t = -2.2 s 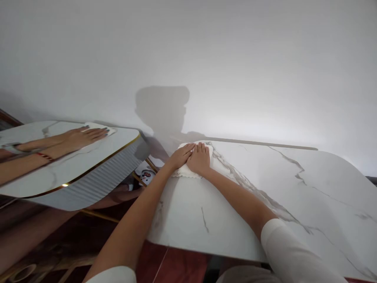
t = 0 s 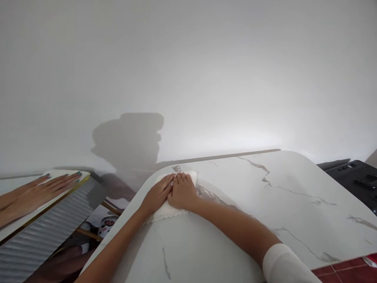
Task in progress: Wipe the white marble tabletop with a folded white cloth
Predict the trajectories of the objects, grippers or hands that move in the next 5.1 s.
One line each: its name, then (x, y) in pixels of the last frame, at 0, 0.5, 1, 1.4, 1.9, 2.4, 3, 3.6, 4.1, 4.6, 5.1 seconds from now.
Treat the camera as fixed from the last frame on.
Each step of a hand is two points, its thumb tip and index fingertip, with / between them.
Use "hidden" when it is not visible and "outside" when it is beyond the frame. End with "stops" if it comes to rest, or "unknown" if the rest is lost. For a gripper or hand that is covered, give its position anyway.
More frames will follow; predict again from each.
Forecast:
folded white cloth: (173, 196) (184, 173) (184, 173) (172, 202) (163, 266) (194, 213) (202, 168) (203, 167) (193, 203) (212, 249) (220, 183)
left hand: (172, 183)/(177, 175) (182, 162)/(186, 158) (182, 165)/(187, 160) (170, 190)/(178, 180) (161, 240)/(170, 218) (193, 201)/(196, 188) (200, 162)/(203, 157) (200, 161)/(205, 158) (190, 193)/(196, 183) (206, 232)/(208, 210) (216, 174)/(220, 170)
right hand: (169, 191)/(175, 175) (182, 166)/(185, 158) (181, 168)/(185, 159) (168, 198)/(175, 181) (156, 263)/(166, 224) (194, 210)/(194, 190) (201, 165)/(201, 157) (201, 164)/(203, 157) (192, 200)/(194, 184) (210, 242)/(207, 216) (219, 178)/(221, 166)

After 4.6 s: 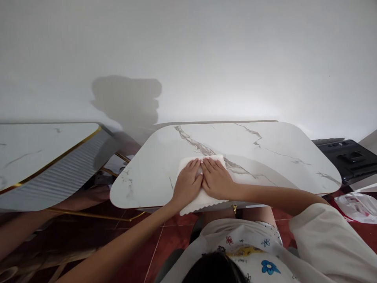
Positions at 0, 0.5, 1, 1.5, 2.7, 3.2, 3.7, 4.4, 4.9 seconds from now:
folded white cloth: (203, 183) (214, 143) (213, 128) (212, 129) (237, 154) (231, 127) (230, 127) (232, 147) (239, 180)
left hand: (198, 173)/(201, 160) (211, 135)/(215, 132) (211, 121)/(214, 120) (211, 123)/(214, 122) (234, 146)/(237, 139) (229, 122)/(233, 123) (229, 120)/(232, 123) (230, 141)/(232, 134) (236, 176)/(237, 159)
right hand: (201, 178)/(200, 162) (213, 138)/(216, 129) (213, 123)/(215, 121) (213, 125)/(216, 120) (237, 150)/(237, 139) (232, 124)/(231, 121) (232, 121)/(232, 123) (233, 143)/(233, 134) (243, 175)/(239, 160)

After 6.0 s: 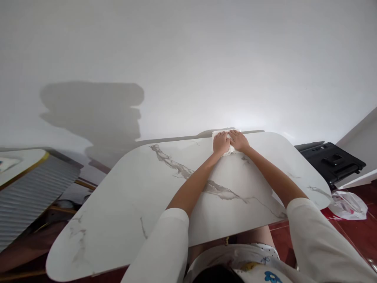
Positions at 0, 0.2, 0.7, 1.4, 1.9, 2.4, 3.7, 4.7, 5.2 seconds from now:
folded white cloth: (228, 141) (229, 148) (232, 176) (246, 197) (244, 157) (241, 144) (247, 193) (254, 149) (253, 145)
left hand: (226, 138)/(229, 134) (227, 144)/(230, 138) (230, 170)/(233, 159) (247, 192)/(246, 174) (242, 150)/(245, 145) (240, 140)/(243, 136) (247, 188)/(247, 172) (255, 146)/(256, 140) (255, 142)/(255, 137)
right hand: (230, 139)/(228, 133) (231, 145)/(229, 137) (235, 171)/(233, 158) (249, 192)/(245, 174) (246, 153)/(244, 144) (243, 142)/(240, 135) (251, 188)/(245, 171) (257, 145)/(254, 137) (256, 140)/(253, 134)

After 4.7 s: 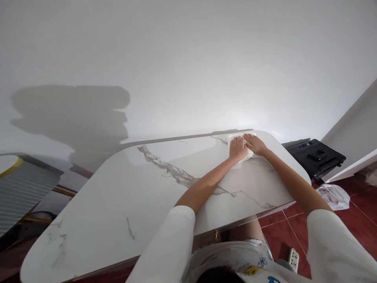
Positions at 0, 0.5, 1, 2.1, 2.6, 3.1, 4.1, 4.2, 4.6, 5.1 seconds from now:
folded white cloth: (243, 147) (242, 143) (243, 156) (259, 154) (253, 137) (255, 144) (283, 162) (279, 157) (269, 144) (253, 137)
left hand: (244, 144)/(245, 138) (243, 140)/(244, 135) (245, 154)/(245, 147) (260, 148)/(260, 143) (255, 131)/(257, 131) (257, 138)/(257, 135) (287, 158)/(284, 150) (284, 153)/(282, 145) (272, 139)/(271, 134) (255, 132)/(256, 128)
right hand: (246, 143)/(243, 136) (245, 139)/(242, 133) (247, 152)/(244, 143) (261, 149)/(258, 142) (257, 132)/(255, 128) (258, 138)/(255, 133) (286, 157)/(281, 149) (284, 151)/(278, 145) (273, 138)/(269, 134) (257, 131)/(255, 127)

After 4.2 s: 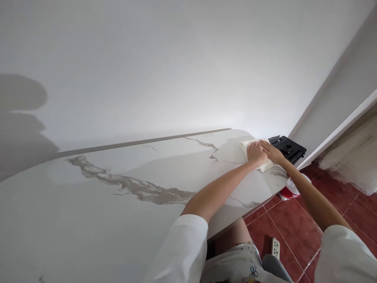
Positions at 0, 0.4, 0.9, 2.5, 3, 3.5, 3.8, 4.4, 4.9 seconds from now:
folded white cloth: (258, 155) (248, 143) (231, 137) (15, 189) outside outside outside (84, 173) (86, 166)
left hand: (262, 150)/(260, 143) (250, 137)/(249, 133) (233, 132)/(234, 128) (13, 184)/(34, 172) outside unknown
right hand: (261, 149)/(256, 143) (250, 137)/(247, 133) (235, 131)/(233, 127) (12, 180)/(25, 165) outside outside outside/(9, 228) (76, 168)/(90, 154) (78, 163)/(92, 149)

